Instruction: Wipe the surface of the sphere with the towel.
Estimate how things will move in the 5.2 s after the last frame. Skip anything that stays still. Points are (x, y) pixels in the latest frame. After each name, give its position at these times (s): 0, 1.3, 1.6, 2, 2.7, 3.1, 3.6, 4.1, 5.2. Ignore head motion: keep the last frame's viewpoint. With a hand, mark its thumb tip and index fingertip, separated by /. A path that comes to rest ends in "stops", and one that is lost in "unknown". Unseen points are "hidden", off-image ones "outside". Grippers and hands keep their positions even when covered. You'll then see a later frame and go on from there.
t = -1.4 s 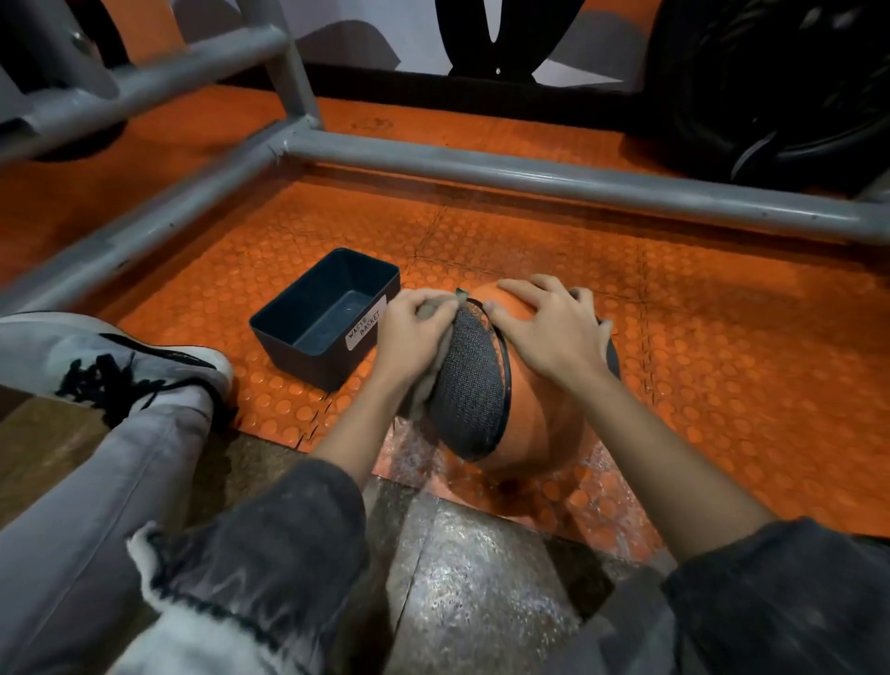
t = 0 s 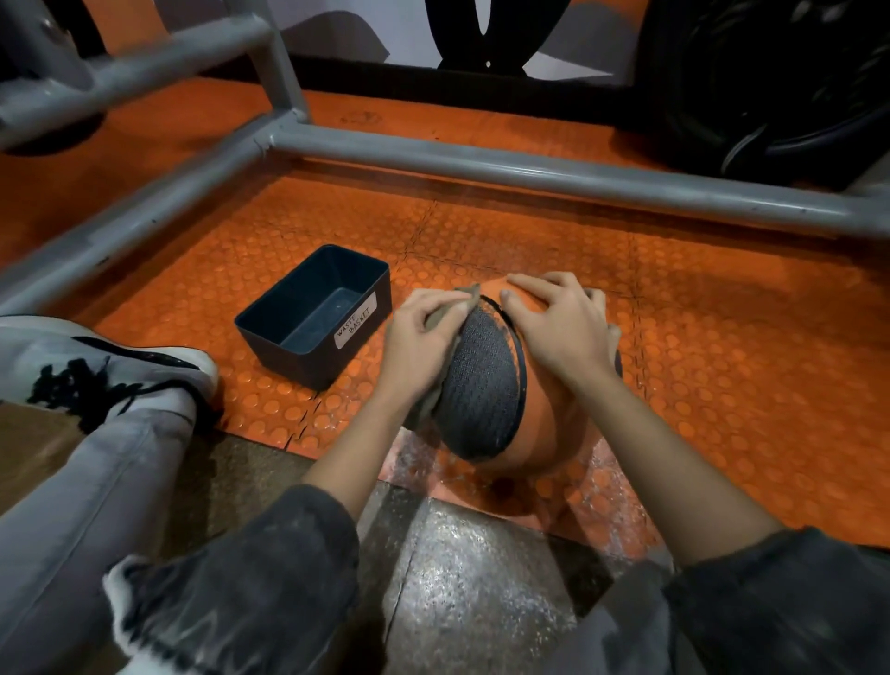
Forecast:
orange and black medicine ball: (528, 376) (513, 367) (524, 377) (520, 383) (534, 380) (540, 381) (527, 389) (545, 398) (536, 399)
olive-gray towel: (442, 359) (490, 409) (441, 348) (417, 381) (462, 413) (434, 369) (481, 377) (438, 401) (473, 391)
left hand: (467, 303)/(475, 298) (516, 427)/(520, 412) (460, 296)/(464, 289) (415, 329)/(425, 323) (446, 361)/(447, 345) (447, 305)/(456, 301) (493, 366)/(501, 349) (430, 327)/(437, 321) (509, 390)/(510, 367)
right hand: (503, 284)/(506, 274) (502, 270)/(507, 262) (499, 280)/(518, 273) (481, 310)/(467, 286) (538, 288)/(555, 277) (531, 299)/(514, 277) (547, 293)/(544, 277) (564, 348)/(549, 289) (516, 334)/(546, 293)

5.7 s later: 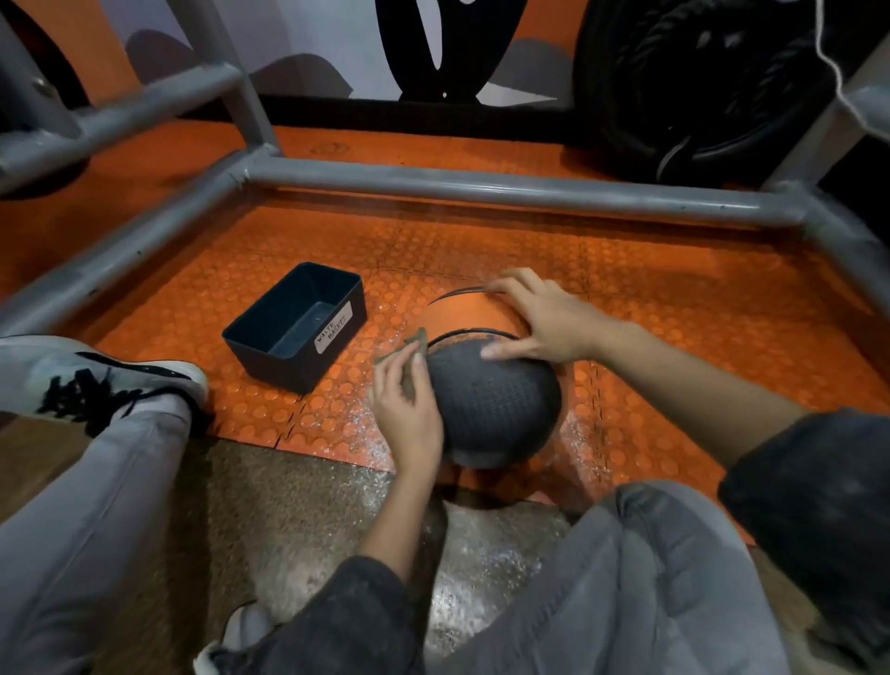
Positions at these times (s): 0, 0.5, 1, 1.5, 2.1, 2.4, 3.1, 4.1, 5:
olive-gray towel: (414, 365) (419, 390) (409, 416) (411, 397) (462, 387) (417, 368) (441, 391) (448, 347) (464, 500)
left hand: (414, 356)/(417, 343) (428, 378)/(427, 365) (381, 345)/(389, 334) (402, 316)/(405, 313) (492, 392)/(496, 381) (422, 332)/(426, 322) (484, 387)/(490, 367) (473, 340)/(466, 316) (481, 506)/(491, 488)
right hand: (471, 354)/(482, 292) (447, 346)/(471, 289) (477, 336)/(498, 277) (499, 324)/(493, 294) (499, 323)/(477, 300) (506, 325)/(485, 302) (501, 324)/(485, 301) (493, 323)/(477, 299) (493, 319)/(479, 296)

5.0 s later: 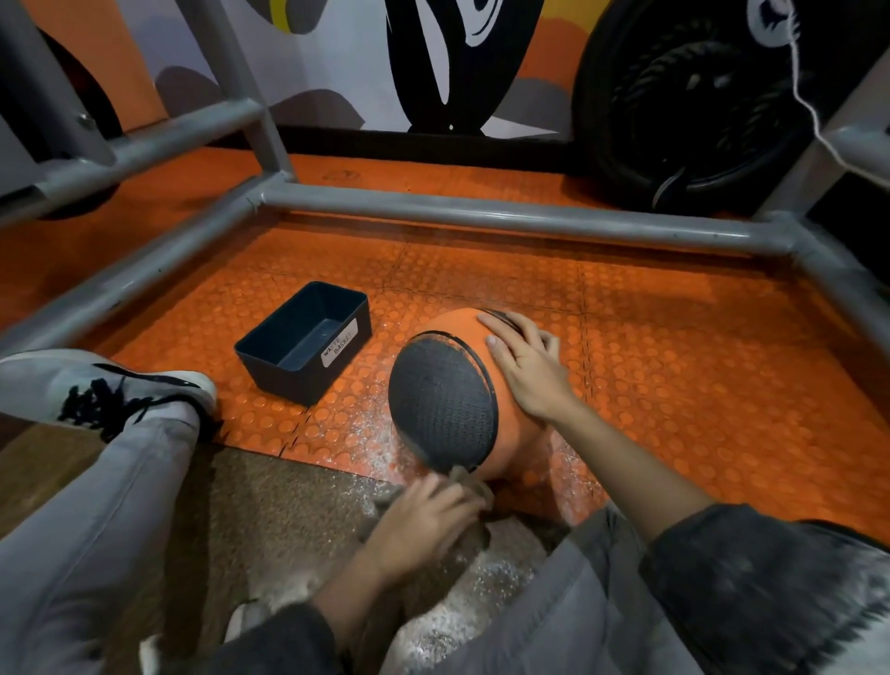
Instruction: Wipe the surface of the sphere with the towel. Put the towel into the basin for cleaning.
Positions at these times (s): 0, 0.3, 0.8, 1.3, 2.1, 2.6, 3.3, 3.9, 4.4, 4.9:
orange and black medicine ball: (474, 395) (470, 396) (467, 393) (463, 388) (463, 388) (463, 402) (463, 409) stops
olive-gray towel: (459, 508) (417, 399) (381, 378) (362, 295) (368, 324) (370, 310) (375, 307) (382, 311) (387, 299) (350, 291)
left hand: (476, 514)/(485, 498) (440, 404)/(449, 385) (374, 311)/(378, 302) (327, 247)/(353, 255) (349, 282)/(361, 275) (345, 272)/(349, 261) (351, 271)/(351, 264) (352, 277)/(357, 270) (357, 264)/(358, 260) (335, 285)/(310, 269)
right hand: (489, 335)/(476, 314) (477, 334)/(470, 307) (478, 336)/(472, 309) (369, 283)/(380, 280) (398, 291)/(399, 293) (432, 317)/(425, 322) (426, 310)/(424, 318) (420, 286)/(421, 300) (380, 263)/(375, 283) (355, 247)/(367, 258)

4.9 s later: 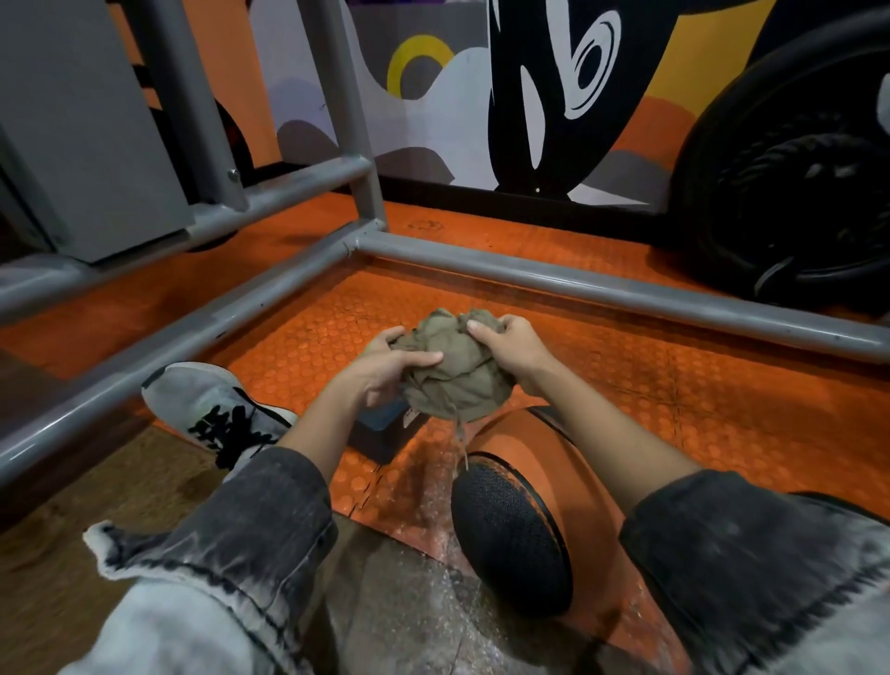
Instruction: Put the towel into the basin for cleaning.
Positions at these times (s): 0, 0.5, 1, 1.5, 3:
olive-gray towel: (453, 366) (385, 356) (379, 388) (385, 391) (387, 394)
left hand: (441, 360)/(414, 335) (374, 344)/(365, 336) (367, 400)/(368, 385) (366, 384)/(376, 376) (380, 435)/(380, 432)
right hand: (466, 324)/(477, 337) (396, 339)/(426, 321) (396, 389)/(396, 388) (389, 416)/(403, 418) (390, 421)/(404, 402)

